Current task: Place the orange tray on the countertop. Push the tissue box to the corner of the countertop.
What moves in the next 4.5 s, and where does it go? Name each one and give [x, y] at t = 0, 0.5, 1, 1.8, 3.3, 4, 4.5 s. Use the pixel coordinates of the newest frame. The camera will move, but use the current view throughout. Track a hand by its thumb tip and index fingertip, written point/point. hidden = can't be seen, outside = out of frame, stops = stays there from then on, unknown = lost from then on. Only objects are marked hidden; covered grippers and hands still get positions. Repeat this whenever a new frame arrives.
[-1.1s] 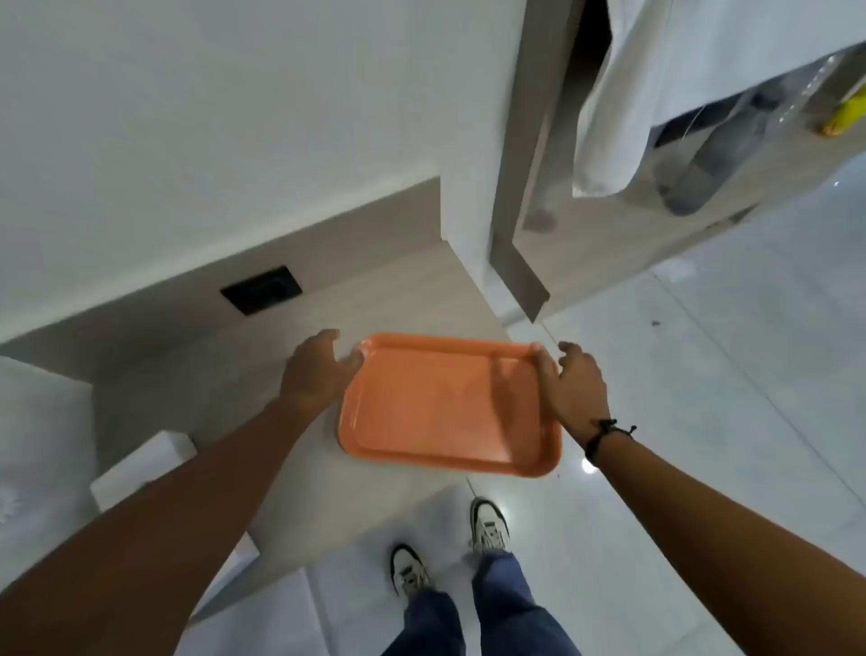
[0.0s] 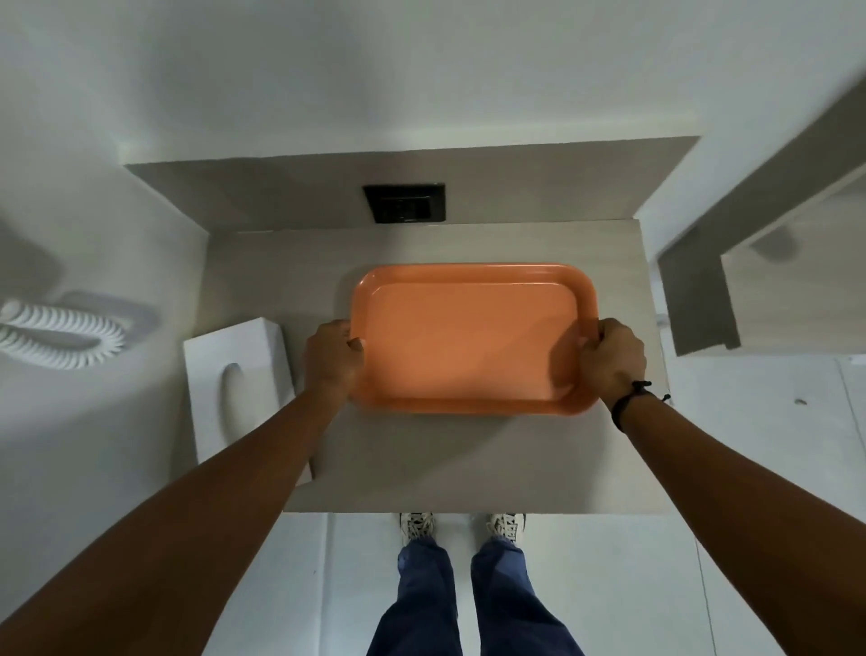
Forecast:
orange plastic tray: [474, 338] [461, 328] [461, 325] [460, 285] [448, 288] stops
white tissue box: [241, 403] [241, 403] [241, 403] [241, 403] [231, 331] [222, 308] [214, 293]
left hand: [355, 341]/[358, 341] [366, 347]/[341, 317] [408, 423]/[375, 373] [415, 385]/[375, 329] [276, 364]/[206, 326] [265, 388]/[215, 366] [257, 379]/[214, 356]
right hand: [594, 336]/[591, 342] [562, 341]/[584, 317] [524, 426]/[536, 380] [509, 380]/[533, 331] [337, 448]/[331, 384] [281, 343]/[298, 324] [250, 321]/[270, 306]

